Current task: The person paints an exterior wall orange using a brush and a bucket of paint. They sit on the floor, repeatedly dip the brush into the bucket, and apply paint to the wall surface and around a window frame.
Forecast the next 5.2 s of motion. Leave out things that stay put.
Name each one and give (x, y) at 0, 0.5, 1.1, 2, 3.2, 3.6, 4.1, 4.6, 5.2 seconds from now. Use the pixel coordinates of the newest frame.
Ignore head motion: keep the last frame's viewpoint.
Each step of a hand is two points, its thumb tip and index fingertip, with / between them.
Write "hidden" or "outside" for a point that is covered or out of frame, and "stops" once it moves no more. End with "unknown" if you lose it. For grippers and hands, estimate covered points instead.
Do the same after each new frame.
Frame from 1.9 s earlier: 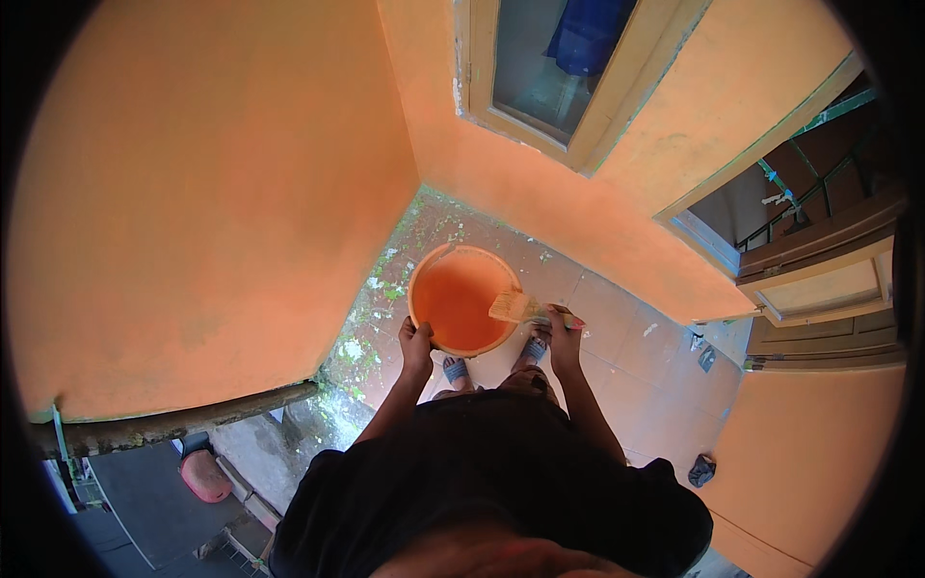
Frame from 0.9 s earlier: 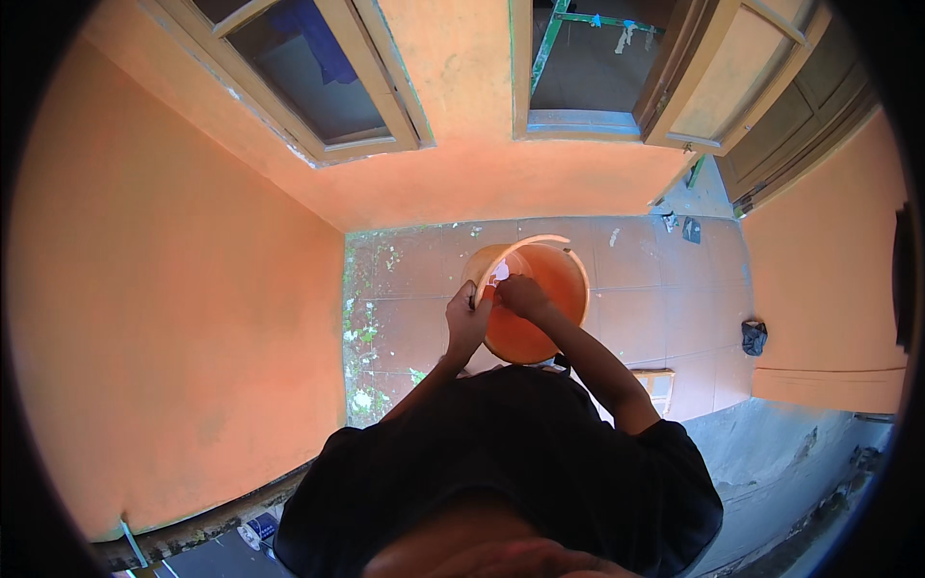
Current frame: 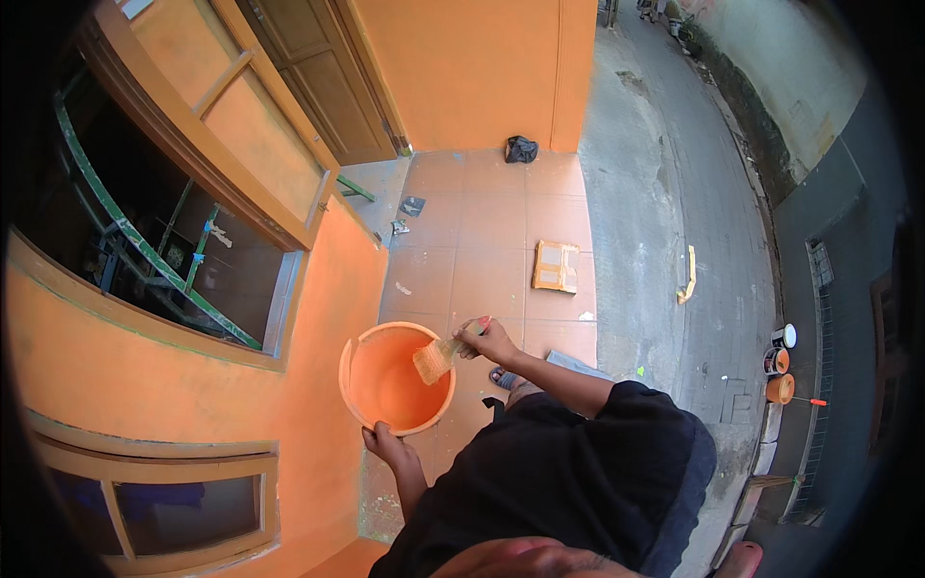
orange plastic paint bucket: (396, 379) (390, 441) (386, 424) (415, 368) (368, 420) (377, 409) (404, 381) (433, 358) (418, 391)
wide paintbrush with red-tipped handle: (449, 351) (439, 421) (437, 402) (468, 335) (408, 378) (421, 373) (458, 343) (490, 328) (475, 355)
left hand: (381, 424)/(376, 416) (372, 480)/(365, 468) (374, 467)/(365, 456) (405, 414)/(403, 414) (368, 462)/(365, 463) (373, 452)/(370, 452) (393, 427)/(385, 423) (411, 401)/(402, 389) (400, 435)/(393, 429)
right hand: (457, 332)/(456, 337) (450, 405)/(447, 409) (443, 387)/(442, 390) (479, 317)/(478, 323) (415, 360)/(416, 363) (426, 357)/(429, 358) (466, 326)/(465, 331) (499, 314)/(498, 318) (485, 340)/(485, 344)

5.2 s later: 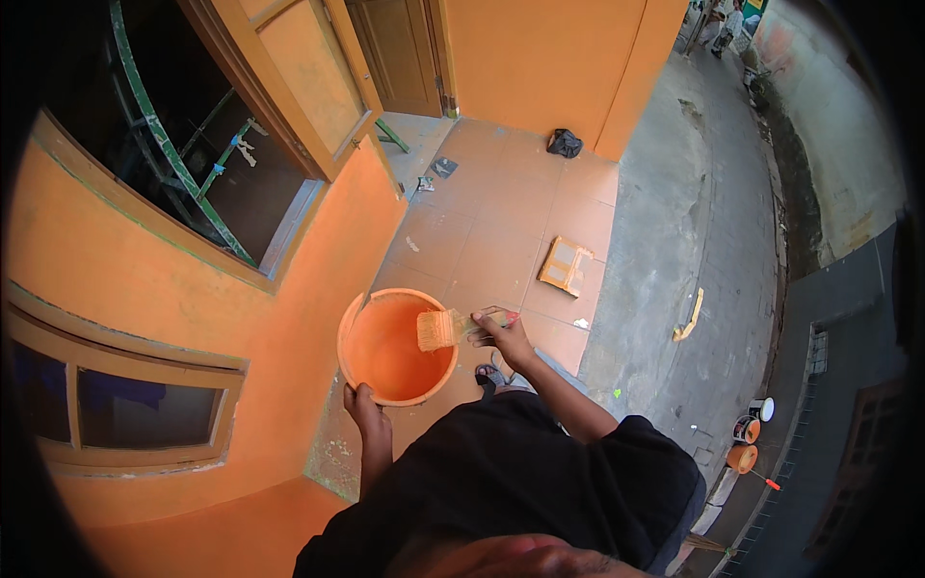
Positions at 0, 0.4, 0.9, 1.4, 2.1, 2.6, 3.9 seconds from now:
orange plastic paint bucket: (397, 347) (342, 401) (296, 477) (312, 493) (381, 417) (423, 404) (250, 457)
wide paintbrush with red-tipped handle: (462, 327) (401, 380) (328, 443) (328, 462) (445, 383) (500, 297) (49, 264)
left hand: (367, 385)/(363, 378) (329, 441)/(325, 442) (301, 513)/(296, 511) (318, 530)/(309, 524) (372, 459)/(363, 453) (416, 449)/(408, 444) (258, 489)/(256, 488)
right hand: (477, 315)/(475, 319) (412, 373)/(413, 370) (330, 431)/(334, 429) (326, 447)/(331, 447) (453, 367)/(453, 368) (514, 289)/(510, 288) (63, 262)/(51, 269)

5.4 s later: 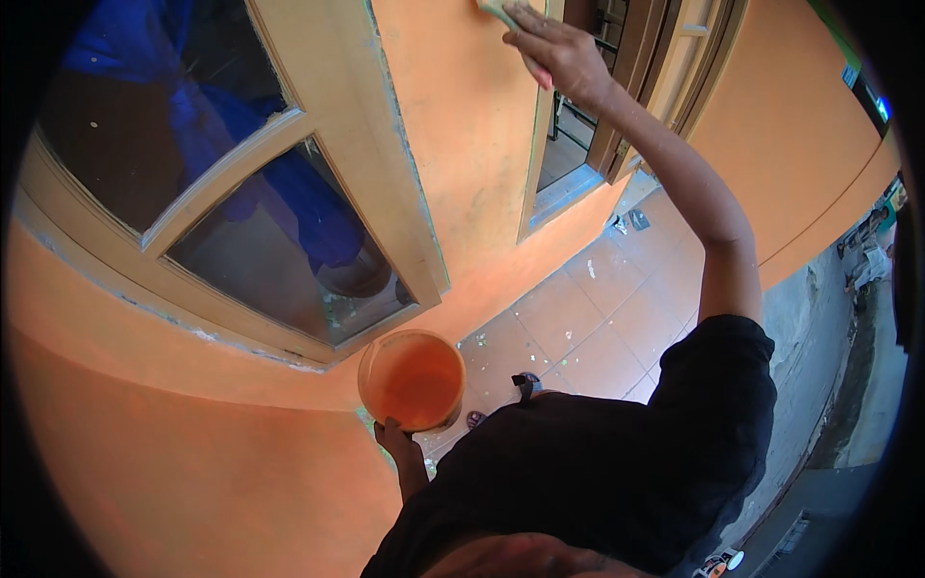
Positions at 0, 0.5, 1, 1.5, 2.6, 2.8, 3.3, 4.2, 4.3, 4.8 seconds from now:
orange plastic paint bucket: (412, 380) (427, 367) (450, 353) (464, 343) (424, 392) (432, 391) (512, 406) (682, 438) (675, 431) (673, 422)
wide paintbrush with red-tipped handle: (513, 29) (530, 116) (539, 180) (526, 90) (502, 225) (518, 311) (601, 361) (665, 439) (697, 437) (704, 433)
left hand: (392, 419)/(387, 410) (408, 407)/(403, 400) (426, 388)/(420, 383) (439, 382)/(432, 376) (405, 428)/(398, 420) (403, 422)/(398, 413) (480, 433)/(478, 435) (653, 450)/(650, 454) (645, 448)/(642, 454) (643, 445)/(641, 451)
right hand: (530, 52)/(517, 40) outside (555, 179)/(547, 179) (542, 128)/(536, 118) (510, 238)/(504, 236) (520, 316)/(516, 315) (622, 355)/(611, 357) (668, 443)/(669, 439) (701, 436)/(695, 434) (719, 429)/(712, 425)

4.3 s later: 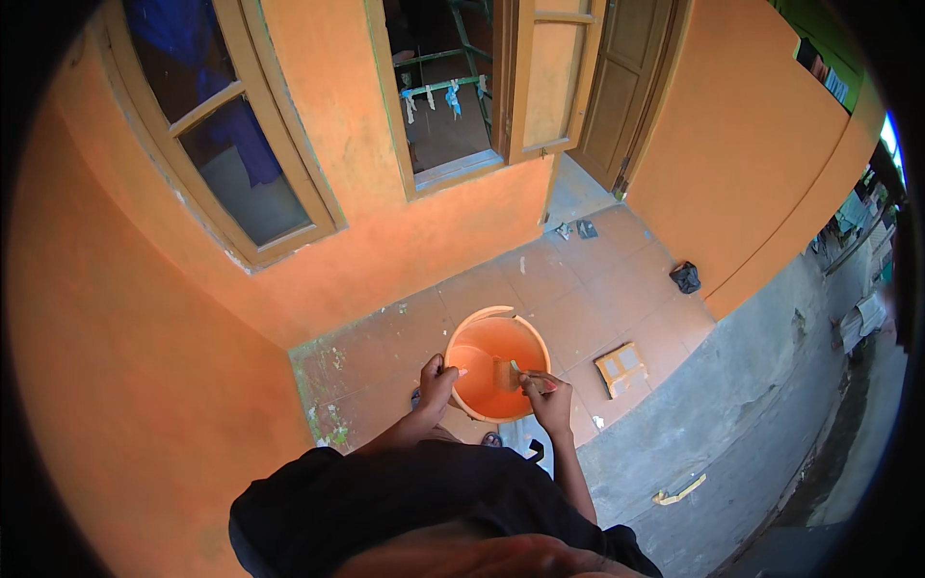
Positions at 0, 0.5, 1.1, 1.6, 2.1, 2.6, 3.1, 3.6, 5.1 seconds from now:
orange plastic paint bucket: (497, 364) (491, 349) (485, 356) (456, 363) (374, 384) (303, 424) (312, 418) (353, 353) (309, 245)
wide paintbrush with red-tipped handle: (523, 379) (547, 387) (543, 386) (526, 380) (453, 381) (372, 416) (366, 428) (404, 361) (354, 139)
left hand: (456, 371)/(448, 374) (452, 364)/(446, 367) (450, 372)/(446, 376) (423, 388)/(421, 389) (354, 410)/(352, 412) (294, 455)/(292, 453) (290, 449)/(288, 439) (324, 385)/(319, 364) (280, 263)/(282, 258)
right hand: (526, 376)/(525, 377) (565, 385)/(563, 383) (561, 382)/(558, 383) (545, 376)/(540, 373) (470, 379)/(470, 374) (385, 412)/(388, 406) (378, 427)/(381, 423) (422, 360)/(422, 359) (356, 141)/(366, 138)

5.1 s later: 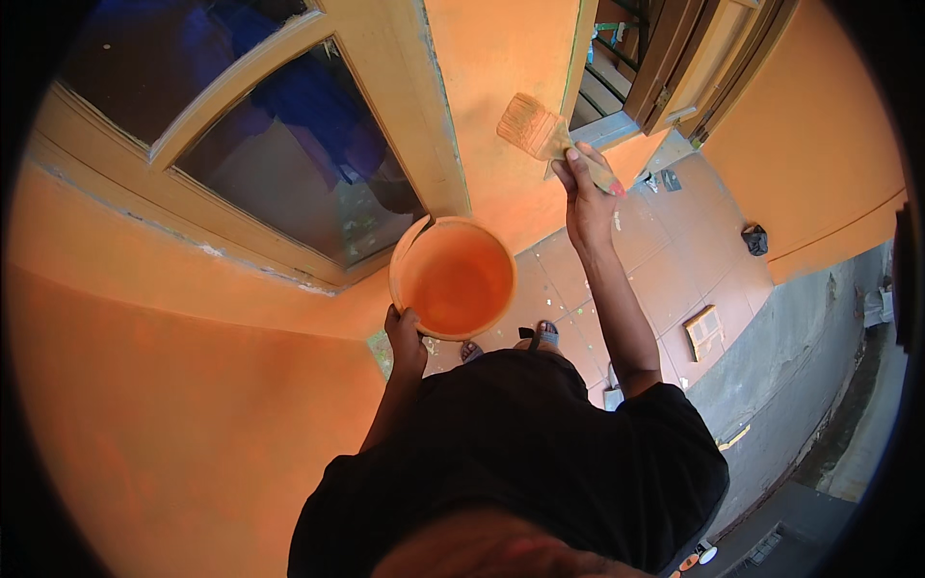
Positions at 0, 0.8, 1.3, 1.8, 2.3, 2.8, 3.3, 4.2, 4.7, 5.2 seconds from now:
orange plastic paint bucket: (452, 277) (428, 279) (434, 273) (421, 273) (425, 282) (440, 275) (434, 275) (421, 288) (434, 281) (456, 272)
wide paintbrush with red-tipped handle: (559, 144) outside (482, 28) (503, 59) (519, 82) (528, 111) (590, 27) (563, 115) (552, 149) (554, 95)
left hand: (415, 311)/(412, 300) (405, 318)/(399, 314) (412, 314)/(407, 312) (401, 314)/(397, 312) (400, 319)/(394, 315) (413, 315)/(405, 307) (410, 315)/(402, 307) (399, 329)/(390, 321) (404, 323)/(393, 310) (422, 309)/(415, 296)
right hand: (574, 155)/(578, 145) (516, 4)/outside (507, 50)/(488, 42) unknown

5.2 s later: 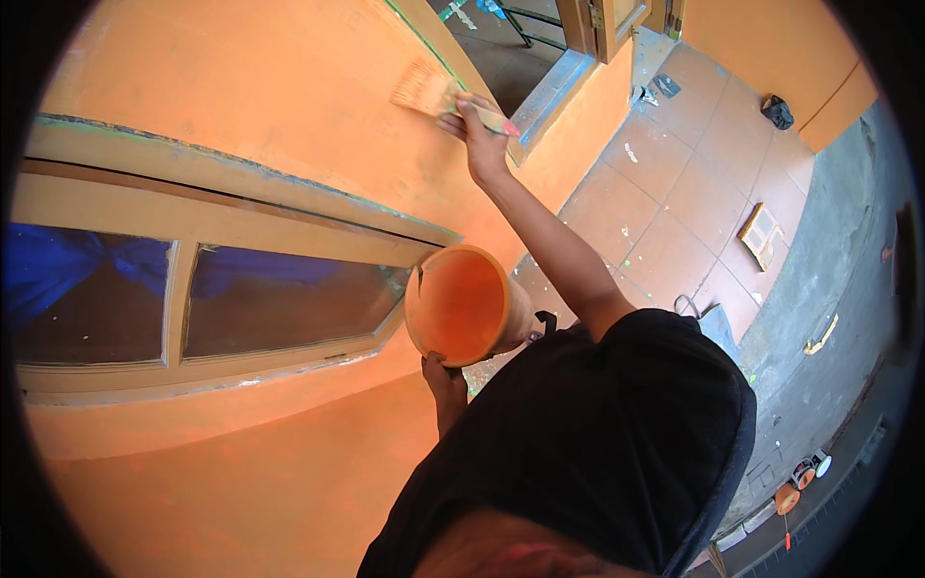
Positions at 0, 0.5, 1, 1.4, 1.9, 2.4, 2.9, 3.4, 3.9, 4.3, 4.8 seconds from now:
orange plastic paint bucket: (462, 305) (444, 324) (441, 320) (451, 320) (458, 314) (513, 277) (560, 287) (560, 296) (654, 379) (745, 412) (770, 454)
wide paintbrush with red-tipped handle: (454, 103) (446, 84) (518, 186) (438, 80) (537, 196) (530, 270) (541, 245) (565, 293) (643, 331) (728, 395) (788, 429)
left hand: (441, 353)/(434, 341) (420, 365)/(415, 353) (421, 364)/(414, 350) (426, 361)/(424, 349) (429, 355)/(423, 343) (471, 308)/(465, 312) (504, 307)/(490, 315) (500, 308)/(489, 315) (596, 376)/(585, 386) (690, 412)/(688, 422) (729, 454)/(728, 463)
right hand: (464, 107)/(462, 99) (438, 76)/(429, 81) (521, 177)/(519, 177) (441, 90)/(432, 89) (539, 190)/(538, 188) (531, 280)/(526, 273) (544, 243)/(542, 248) (562, 305)/(562, 292) (647, 342)/(638, 325) (729, 414)/(725, 400) (777, 441)/(783, 433)

